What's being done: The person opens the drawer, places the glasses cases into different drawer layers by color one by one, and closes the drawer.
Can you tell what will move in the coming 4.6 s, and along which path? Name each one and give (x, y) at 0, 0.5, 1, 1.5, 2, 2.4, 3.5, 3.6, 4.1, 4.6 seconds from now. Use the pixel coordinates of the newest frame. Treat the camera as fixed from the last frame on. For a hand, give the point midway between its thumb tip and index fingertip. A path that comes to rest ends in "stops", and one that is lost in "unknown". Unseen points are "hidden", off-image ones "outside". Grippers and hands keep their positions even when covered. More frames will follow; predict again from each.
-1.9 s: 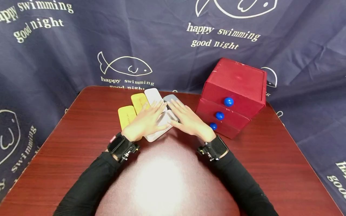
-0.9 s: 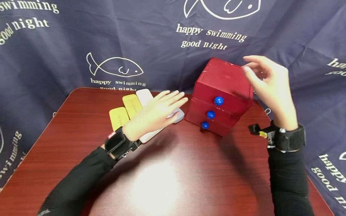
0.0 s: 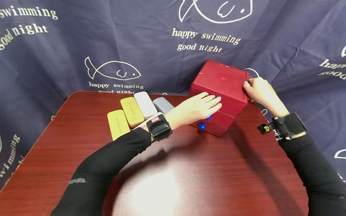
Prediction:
red drawer with blue knob: (222, 101) (221, 101) (223, 102) (220, 101) (218, 102) (216, 106) (214, 112) stops
left hand: (215, 109) (216, 105) (219, 104) (219, 103) (216, 108) (213, 114) (210, 123) stops

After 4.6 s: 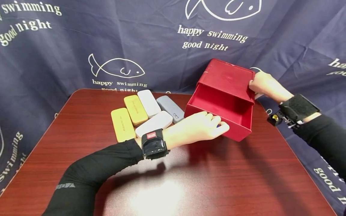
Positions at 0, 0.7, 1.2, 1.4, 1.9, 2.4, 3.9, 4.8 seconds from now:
white glasses case: (154, 124) (154, 124) (154, 124) (154, 124) (154, 124) (161, 124) (161, 124) (176, 98)
left hand: (217, 123) (218, 123) (205, 114) (184, 107) (156, 118) (151, 128) (152, 130) (153, 103)

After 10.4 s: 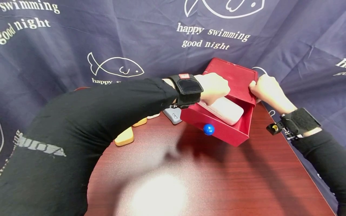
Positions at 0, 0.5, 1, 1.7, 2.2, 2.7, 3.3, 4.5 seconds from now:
white glasses case: (152, 116) (152, 116) (152, 116) (152, 116) (152, 116) (152, 116) (152, 116) (150, 102)
left hand: (214, 97) (208, 93) (197, 84) (172, 73) (155, 82) (153, 91) (146, 100) (149, 111)

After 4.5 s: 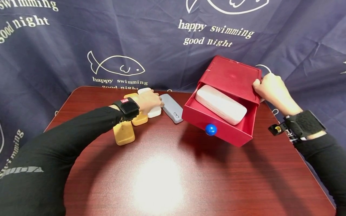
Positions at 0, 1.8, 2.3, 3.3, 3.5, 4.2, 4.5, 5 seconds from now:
white glasses case: (150, 102) hidden (145, 96) (140, 93) (138, 91) (146, 79) (150, 68) (173, 54)

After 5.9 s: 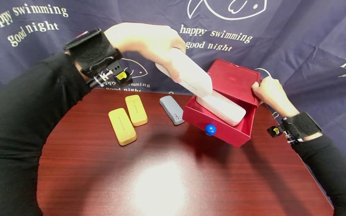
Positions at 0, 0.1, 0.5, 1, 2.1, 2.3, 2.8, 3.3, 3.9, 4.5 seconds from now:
white glasses case: (185, 71) (188, 73) (199, 84) (202, 93) (206, 99) (208, 99) (209, 101) (215, 103) (217, 106) (218, 106)
left hand: (174, 69) (177, 71) (190, 78) (192, 87) (197, 93) (199, 94) (202, 96) (207, 97) (208, 100) (208, 102)

